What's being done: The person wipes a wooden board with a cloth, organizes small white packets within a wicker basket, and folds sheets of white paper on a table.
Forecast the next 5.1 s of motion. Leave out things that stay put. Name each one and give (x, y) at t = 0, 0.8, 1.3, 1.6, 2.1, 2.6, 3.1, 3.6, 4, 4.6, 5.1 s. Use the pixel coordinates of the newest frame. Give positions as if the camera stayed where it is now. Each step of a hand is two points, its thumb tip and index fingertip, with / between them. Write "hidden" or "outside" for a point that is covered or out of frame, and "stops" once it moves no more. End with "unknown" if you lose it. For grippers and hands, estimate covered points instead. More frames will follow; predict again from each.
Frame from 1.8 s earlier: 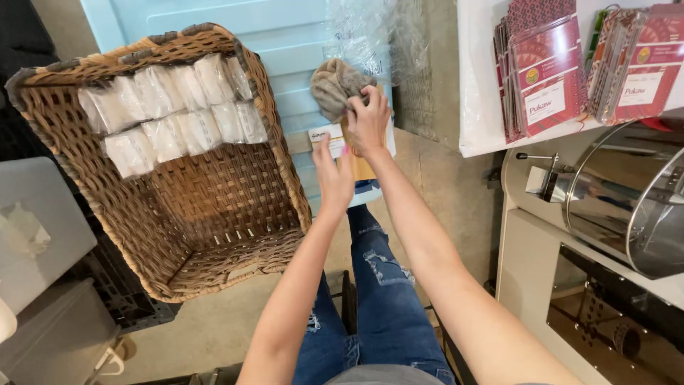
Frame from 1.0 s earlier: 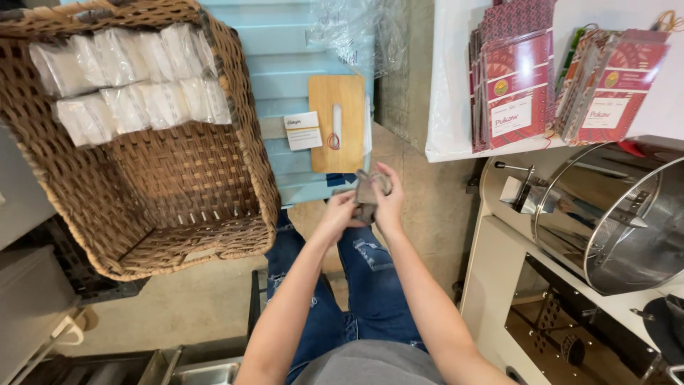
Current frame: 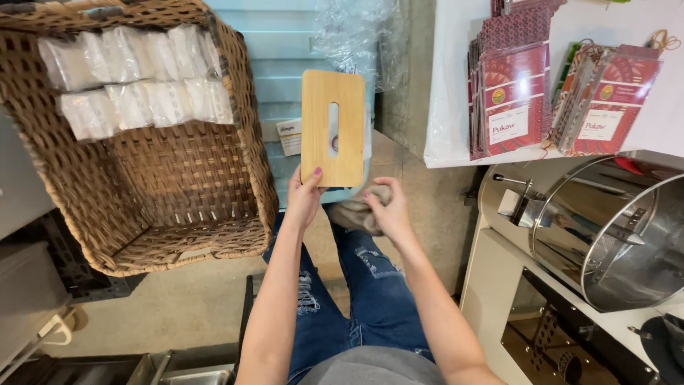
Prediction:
gray-brown cloth: (361, 210) (314, 149) (344, 111) (330, 168) (295, 159) (274, 251) (265, 191) (316, 192) (290, 186) (297, 183) (297, 183)
slotted wooden board: (332, 128) (243, 173) (278, 191) (234, 243) (262, 272) (170, 216) (186, 261) (150, 184) (151, 134) (140, 136) (154, 133)
stack of white paper pouches: (367, 134) (367, 134) (367, 134) (367, 134) (367, 134) (367, 134) (367, 134) (367, 134) (367, 134) (342, 131) (355, 147)
red rubber band: (335, 142) (335, 142) (335, 142) (335, 142) (335, 142) (335, 142) (335, 142) (335, 142) (335, 142) (327, 142) (317, 138)
left hand: (322, 165)/(315, 152) (279, 209)/(275, 191) (278, 218)/(275, 197) (333, 229)/(267, 159) (304, 242)/(289, 169) (164, 213)/(193, 152) (225, 225)/(225, 218) (139, 185)/(128, 186) (165, 124)/(141, 135) (154, 134)/(142, 149) (162, 130)/(151, 139)
right hand: (365, 197)/(374, 180) (301, 186)/(287, 176) (323, 112)/(343, 99) (339, 165)/(354, 145) (291, 157)/(295, 136) (279, 253)/(277, 231) (249, 205)/(259, 177) (303, 199)/(310, 173) (275, 192)/(286, 163) (339, 131)/(355, 135) (356, 146)/(371, 149)

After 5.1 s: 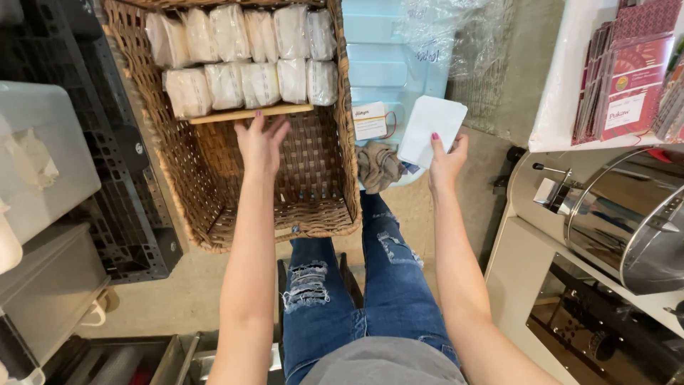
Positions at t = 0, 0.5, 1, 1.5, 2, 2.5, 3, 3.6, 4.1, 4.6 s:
gray-brown cloth: (378, 167) (378, 167) (378, 167) (403, 164) (404, 160) (435, 159) (415, 169) (419, 106) (410, 174) (410, 174)
stack of white paper pouches: (432, 132) (426, 143) (424, 143) (380, 146) (406, 131) (409, 158) (427, 139) (389, 155) (389, 159) (384, 180)
left hand: (259, 111)/(237, 120) (266, 102)/(246, 117) (285, 123)/(250, 135) (366, 141)/(360, 126) (401, 152)/(396, 128) (390, 148)/(375, 129) (399, 125)/(427, 130) (398, 160)/(386, 143) (401, 174)/(384, 145) (394, 189)/(379, 162)
right hand: (436, 131)/(450, 134) (432, 140)/(445, 143) (428, 142)/(437, 141) (380, 167)/(397, 149) (408, 173)/(406, 149) (419, 185)/(429, 136) (412, 187)/(410, 160) (428, 117)/(436, 104) (421, 145)/(422, 128) (514, 127)/(572, 91)

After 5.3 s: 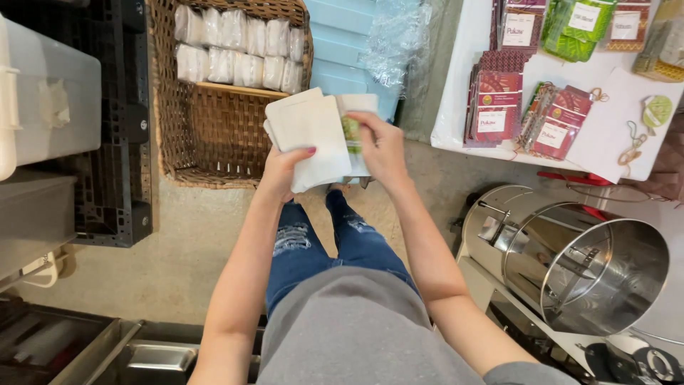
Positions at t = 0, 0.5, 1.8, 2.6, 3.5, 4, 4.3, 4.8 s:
stack of white paper pouches: (308, 139) (271, 146) (250, 146) (262, 139) (240, 137) (232, 136) (240, 137) (235, 133)
fanned bunch of white paper pouches: (359, 130) (368, 126) (328, 123) (337, 131) (343, 121) (327, 129) (324, 128) (345, 121)
left hand: (316, 147)/(302, 127) (277, 160)/(271, 132) (268, 166)/(261, 129) (271, 158)/(258, 121) (243, 152)/(233, 120) (237, 152)/(227, 118) (251, 156)/(236, 115) (241, 149)/(228, 114)
right hand: (363, 125)/(346, 116) (382, 114)/(386, 77) (319, 125)/(315, 110) (334, 133)/(321, 120) (349, 120)/(382, 85) (323, 123)/(324, 125) (325, 133)/(309, 117) (353, 129)/(342, 102)

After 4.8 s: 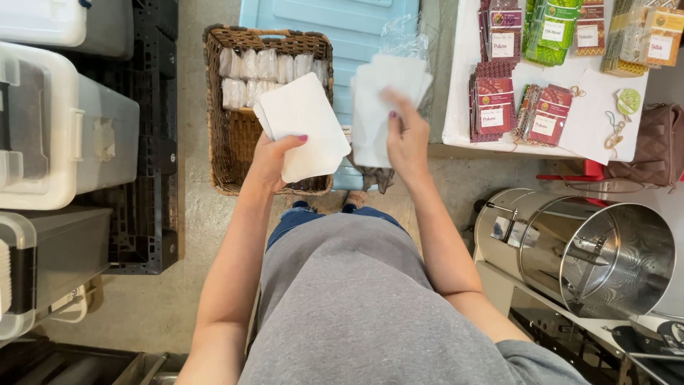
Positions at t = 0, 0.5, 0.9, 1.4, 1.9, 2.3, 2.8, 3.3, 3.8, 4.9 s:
fanned bunch of white paper pouches: (387, 110) (388, 108) (366, 124) (370, 121) (373, 112) (371, 109) (386, 108) (372, 118) (394, 110) (369, 120)
left hand: (310, 137)/(295, 114) (302, 140)/(299, 104) (320, 143)/(309, 115) (320, 131)/(300, 101) (323, 139)/(307, 109) (321, 133)/(305, 99) (300, 144)/(289, 97) (311, 142)/(299, 107) (308, 135)/(288, 104) (318, 143)/(306, 107)
right hand: (394, 116)/(384, 96) (395, 111)/(424, 72) (346, 128)/(350, 127) (372, 111)/(364, 112) (345, 133)/(354, 134) (373, 124)/(354, 115) (388, 117)/(414, 72) (369, 126)/(366, 128) (403, 110)/(427, 68) (358, 130)/(355, 134)

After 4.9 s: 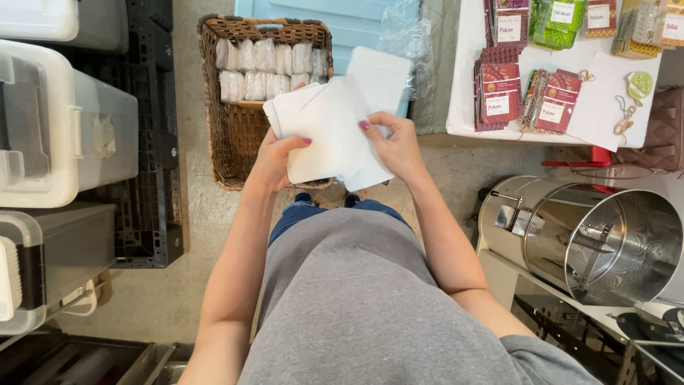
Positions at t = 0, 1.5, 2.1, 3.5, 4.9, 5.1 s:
stack of white paper pouches: (306, 133) (296, 135) (313, 129) (299, 133) (286, 125) (307, 130)
fanned bunch of white paper pouches: (372, 112) (367, 115) (398, 103) (379, 110) (384, 107) (376, 109)
left hand: (319, 138)/(306, 101) (308, 141)/(293, 106) (312, 136)/(297, 102) (310, 131)/(293, 102) (292, 129)/(280, 107) (313, 133)/(299, 108)
right hand: (361, 123)/(358, 127) (373, 119)/(367, 128) (404, 119)/(382, 114) (390, 111)/(383, 103) (387, 110)/(401, 78) (384, 124)/(361, 115)

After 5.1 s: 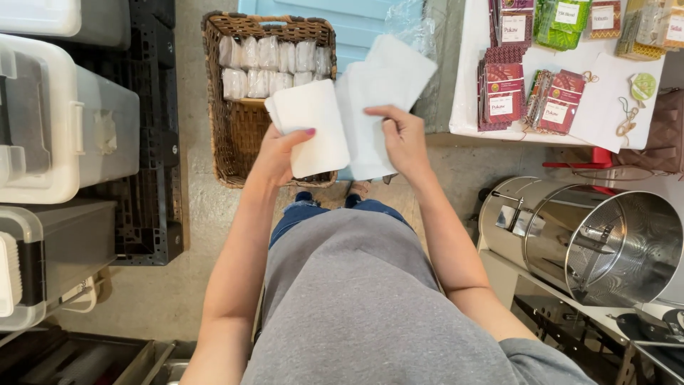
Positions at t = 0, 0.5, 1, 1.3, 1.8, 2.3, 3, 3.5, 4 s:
stack of white paper pouches: (310, 127) (309, 118) (319, 121) (298, 115) (332, 121) (315, 116) (316, 114) (340, 120) (342, 116)
fanned bunch of white paper pouches: (379, 107) (372, 111) (376, 112) (371, 111) (384, 115) (408, 109) (404, 108) (394, 114) (401, 107)
left hand: (316, 131)/(302, 106) (312, 120)/(311, 107) (319, 124)/(314, 107) (291, 116)/(294, 106) (329, 120)/(331, 112) (299, 115)/(306, 104) (302, 110)/(307, 104) (340, 114)/(343, 110) (335, 111)/(336, 107)
right hand: (388, 122)/(365, 112) (363, 113)/(357, 121) (351, 129)/(356, 130) (366, 117)/(360, 120) (355, 128)/(362, 132) (415, 118)/(426, 77) (407, 111)/(434, 69) (375, 119)/(373, 124) (394, 113)/(387, 105)

